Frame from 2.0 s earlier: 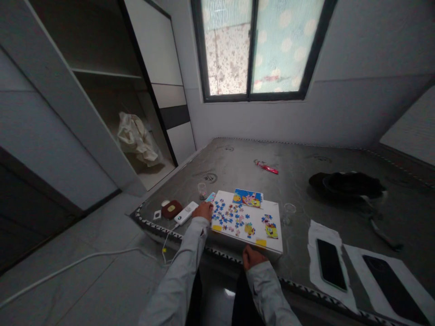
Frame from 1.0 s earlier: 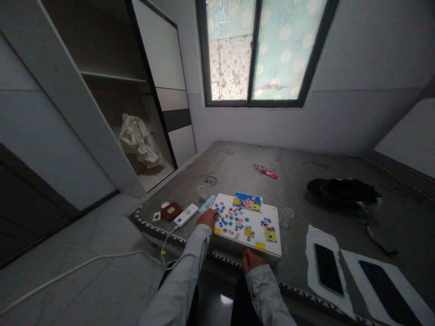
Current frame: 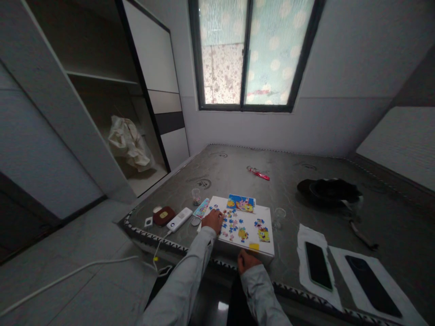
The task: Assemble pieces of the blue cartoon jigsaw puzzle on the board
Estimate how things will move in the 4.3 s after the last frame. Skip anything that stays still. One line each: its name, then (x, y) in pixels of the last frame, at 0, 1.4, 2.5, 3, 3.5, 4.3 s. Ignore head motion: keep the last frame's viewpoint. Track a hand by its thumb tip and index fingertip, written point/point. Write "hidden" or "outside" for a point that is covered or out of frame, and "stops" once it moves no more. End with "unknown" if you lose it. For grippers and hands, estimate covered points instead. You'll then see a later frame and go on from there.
left hand: (224, 215)/(222, 217) (221, 212)/(221, 212) (229, 216)/(228, 216) (229, 215)/(228, 215) (228, 218)/(229, 217) (244, 218)/(243, 216)

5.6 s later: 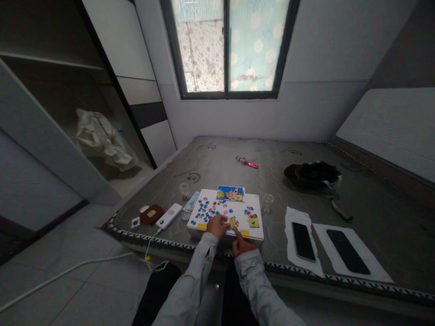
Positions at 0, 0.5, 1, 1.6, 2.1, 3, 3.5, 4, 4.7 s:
left hand: (227, 226)/(226, 222) (227, 225)/(225, 222) (228, 226)/(225, 222) (227, 226)/(225, 222) (227, 227)/(227, 222) (231, 242)/(233, 229) (228, 245)/(231, 229) (227, 249)/(232, 230) (229, 250)/(232, 230)

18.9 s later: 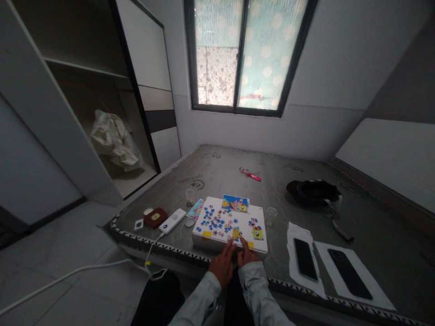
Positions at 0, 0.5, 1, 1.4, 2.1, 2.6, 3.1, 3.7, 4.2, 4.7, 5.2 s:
left hand: (228, 265)/(235, 246) (228, 265)/(235, 245) (228, 265)/(235, 246) (229, 265)/(235, 245) (229, 265)/(235, 246) (228, 265)/(235, 246) (224, 257)/(229, 241) (224, 258)/(229, 241) (224, 257)/(229, 242) (225, 251)/(230, 242) (225, 246)/(229, 243)

